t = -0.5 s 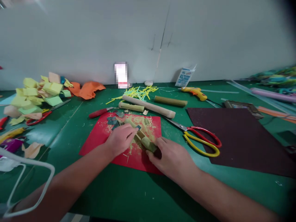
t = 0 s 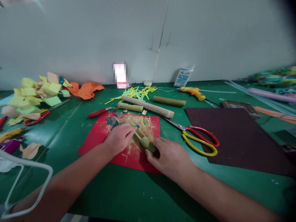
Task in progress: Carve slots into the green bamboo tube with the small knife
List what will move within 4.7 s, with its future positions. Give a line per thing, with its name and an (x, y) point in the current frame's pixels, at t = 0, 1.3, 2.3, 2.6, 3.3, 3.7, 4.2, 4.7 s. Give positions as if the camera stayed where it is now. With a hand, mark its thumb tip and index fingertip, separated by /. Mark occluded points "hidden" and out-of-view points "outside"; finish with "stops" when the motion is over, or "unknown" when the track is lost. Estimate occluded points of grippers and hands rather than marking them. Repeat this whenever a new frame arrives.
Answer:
green bamboo tube with carved slot: (141, 138) (140, 135) (129, 129) (130, 130) (136, 134) (139, 135) stops
small dark blue-gray blade piece: (137, 127) (138, 130) (124, 113) (127, 115) (125, 116) (129, 121) (127, 120) (132, 122)
left hand: (131, 125)/(133, 126) (134, 130)/(137, 129) (122, 115)/(125, 114) (125, 118)/(127, 117) (124, 120)/(127, 119) (127, 123)/(129, 121) (131, 126)/(131, 129) (128, 124)/(130, 123)
right hand: (149, 149)/(155, 150) (151, 148)/(154, 146) (134, 143)/(142, 139) (132, 144)/(141, 139) (143, 146)/(147, 145) (146, 146)/(151, 147) stops

